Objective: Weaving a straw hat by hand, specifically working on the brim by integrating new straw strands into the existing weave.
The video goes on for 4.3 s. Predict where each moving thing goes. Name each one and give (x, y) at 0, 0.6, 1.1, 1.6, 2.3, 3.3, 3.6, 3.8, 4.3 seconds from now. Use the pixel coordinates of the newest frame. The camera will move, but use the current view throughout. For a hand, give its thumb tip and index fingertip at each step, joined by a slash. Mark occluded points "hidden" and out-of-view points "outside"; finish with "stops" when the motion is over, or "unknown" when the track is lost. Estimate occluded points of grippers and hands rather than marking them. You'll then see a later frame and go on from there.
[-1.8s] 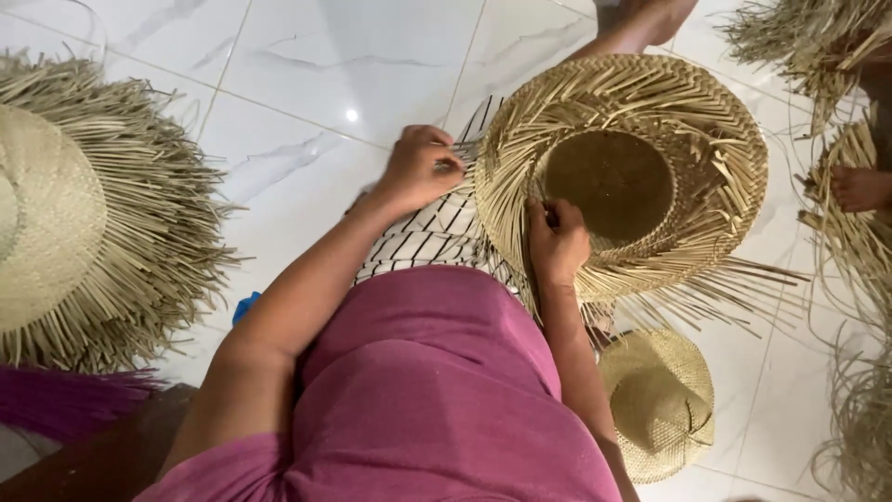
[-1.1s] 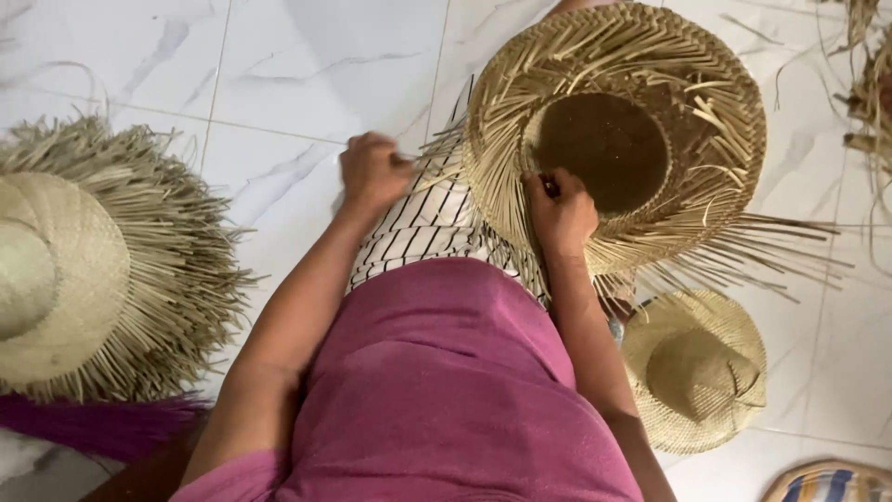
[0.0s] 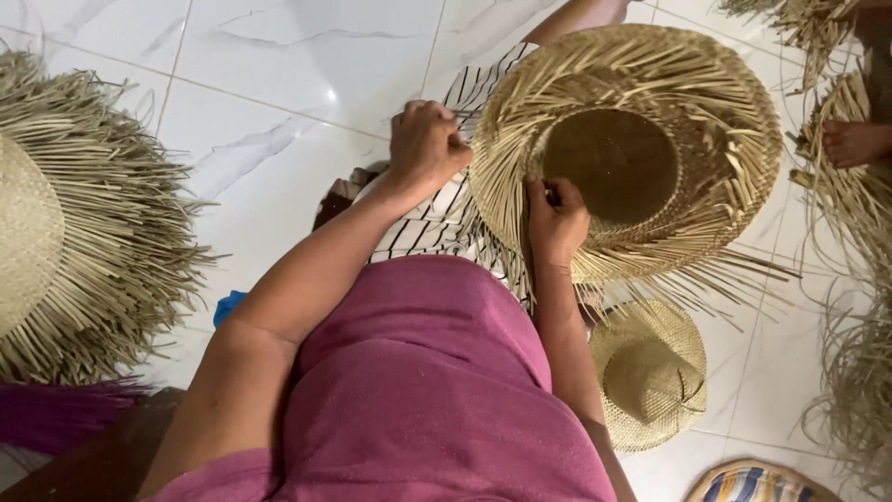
left hand: (464, 150)/(458, 150) (423, 149)/(419, 148) (450, 151)/(443, 154) (380, 140)/(373, 143) (472, 145)/(468, 146) (452, 131)/(448, 135) (472, 146)/(465, 158) (452, 145)/(449, 150) (376, 139)/(374, 137)

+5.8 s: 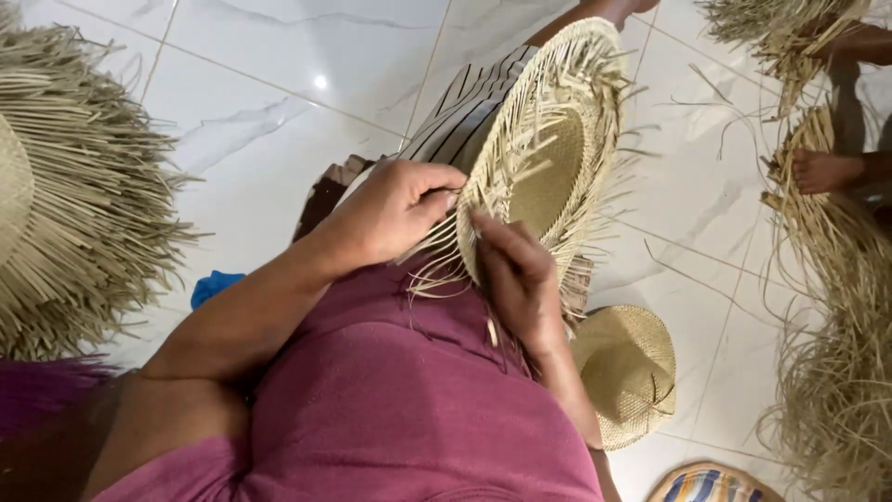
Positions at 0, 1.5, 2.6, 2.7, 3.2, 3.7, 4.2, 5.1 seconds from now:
partly woven straw hat: (544, 160) (548, 159) (549, 158) (550, 157) (561, 169) (565, 167) (566, 165) (553, 170)
left hand: (449, 199)/(473, 191) (465, 205)/(469, 189) (459, 213)/(481, 203) (467, 222)/(489, 209) (411, 443)/(448, 474) (473, 208)/(490, 209) (487, 219)/(504, 218) (472, 209)/(474, 187)
right hand: (481, 249)/(471, 219) (489, 245)/(485, 226) (492, 244)/(485, 228) (492, 244)/(488, 233) (504, 238)/(504, 232) (495, 242)/(495, 231) (499, 238)/(498, 228) (486, 239)/(487, 227)

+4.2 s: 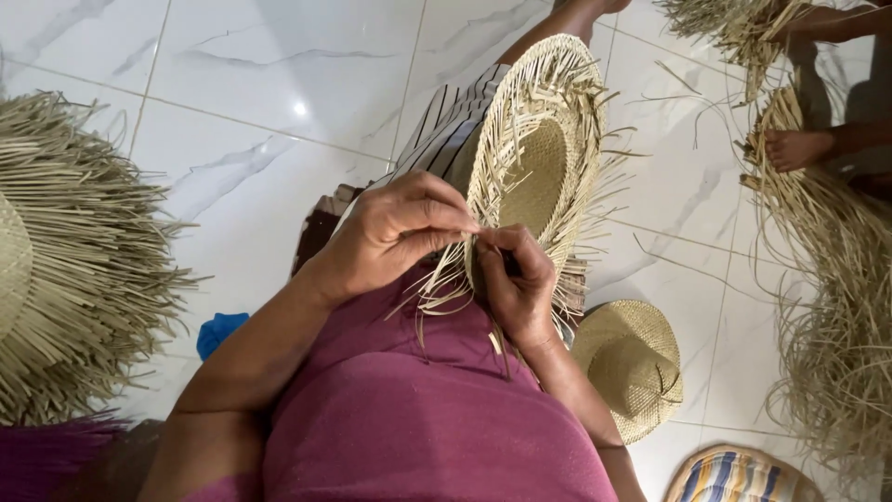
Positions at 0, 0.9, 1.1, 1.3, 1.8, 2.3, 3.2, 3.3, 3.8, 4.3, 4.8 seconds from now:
left hand: (462, 233)/(478, 230) (450, 223)/(449, 201) (447, 226)/(448, 205) (449, 229)/(451, 199) (446, 228)/(445, 191) (450, 223)/(448, 190) (446, 190)/(440, 213) (447, 189)/(444, 213) (441, 183)/(444, 202) (436, 171)/(438, 180) (428, 165)/(433, 178)
right hand: (483, 248)/(479, 238) (469, 250)/(468, 239) (469, 251)/(466, 241) (474, 249)/(474, 239) (473, 249)/(471, 241) (470, 253)/(470, 241) (451, 222)/(442, 199) (456, 221)/(445, 200) (465, 234)/(448, 192) (472, 231)/(459, 201) (475, 236)/(460, 203)

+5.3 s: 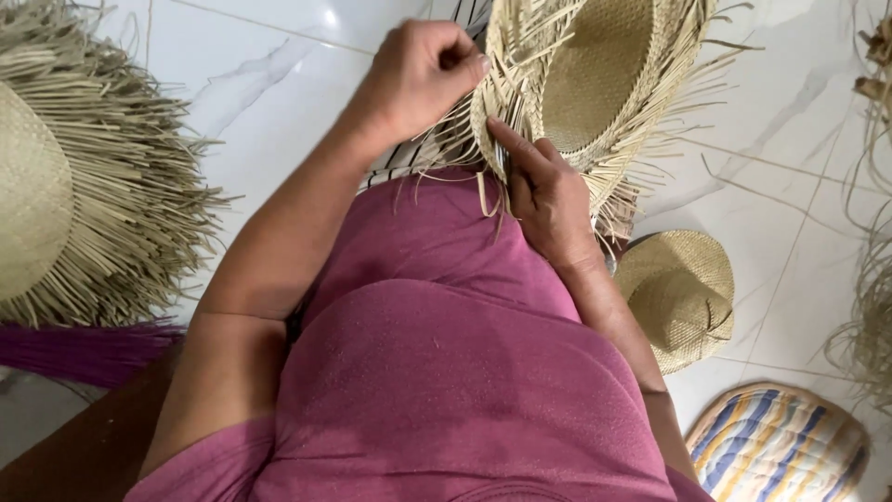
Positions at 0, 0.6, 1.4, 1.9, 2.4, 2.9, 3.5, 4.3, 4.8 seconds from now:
partly woven straw hat: (588, 70) (592, 63) (602, 66) (597, 61) (600, 62) (601, 61) (603, 64) (613, 60) (615, 62)
left hand: (479, 70)/(472, 80) (475, 84)/(468, 94) (491, 94)/(499, 78) (493, 94)/(496, 77) (501, 95)/(502, 79) (499, 95)/(501, 83) (496, 110)/(506, 101) (499, 114)/(524, 101) (482, 102)/(532, 92)
right hand: (513, 161)/(494, 126) (532, 165)/(520, 112) (525, 161)/(508, 119) (526, 161)/(510, 120) (526, 163)/(511, 121) (526, 165)/(512, 124) (528, 159)/(514, 128) (528, 147)/(522, 131) (537, 144)/(527, 125)

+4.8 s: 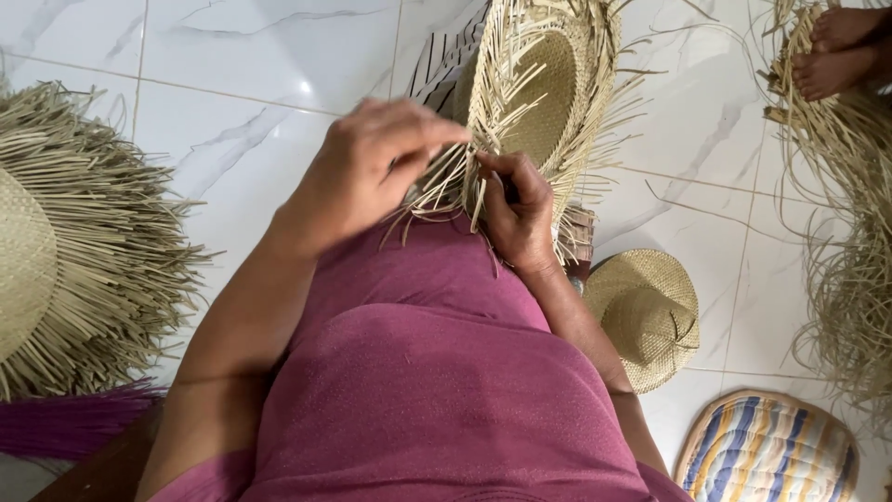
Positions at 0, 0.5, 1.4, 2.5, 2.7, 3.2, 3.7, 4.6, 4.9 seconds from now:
left hand: (428, 147)/(467, 134) (457, 159)/(459, 159) (451, 140)/(447, 139) (454, 161)/(443, 148) (454, 158)/(445, 144) (451, 153)/(440, 143) (461, 153)/(442, 128) (444, 154)/(450, 129) (504, 219)/(539, 206)
right hand: (489, 177)/(476, 161) (481, 182)/(471, 169) (481, 181)/(470, 164) (470, 185)/(464, 168) (473, 188)/(467, 169) (477, 186)/(466, 167) (475, 187)/(466, 170) (471, 186)/(460, 165) (485, 186)/(455, 175)

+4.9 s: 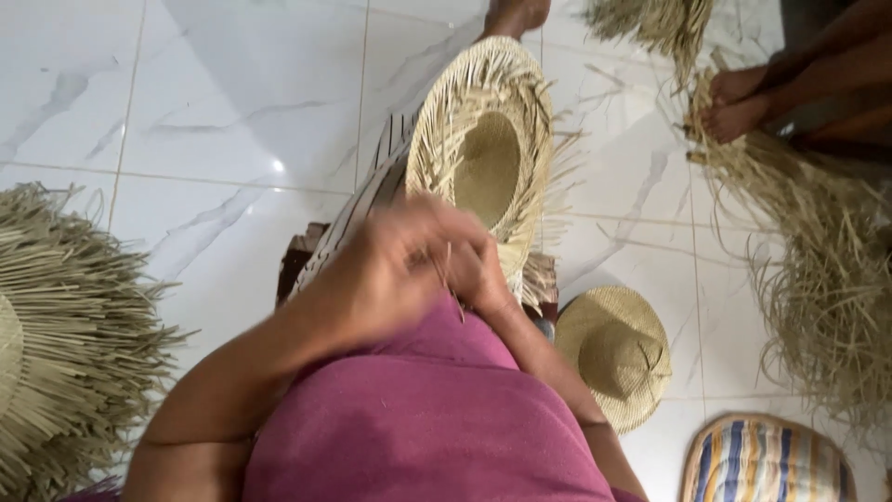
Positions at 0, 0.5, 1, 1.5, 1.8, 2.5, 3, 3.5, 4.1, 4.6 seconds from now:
left hand: (464, 258)/(490, 244) outside outside (408, 197)/(385, 205) (443, 215)/(408, 258) (421, 206)/(423, 214) (414, 201)/(416, 209) (397, 194)/(404, 202) (415, 186)/(404, 191) (407, 206)/(409, 211)
right hand: (452, 236)/(425, 228) (420, 238)/(412, 219) (437, 243)/(428, 221) (440, 234)/(433, 217) (436, 235)/(428, 221) (448, 239)/(427, 210) (464, 256)/(444, 229) (465, 254)/(442, 229) (462, 258)/(435, 233) (461, 257)/(432, 232)

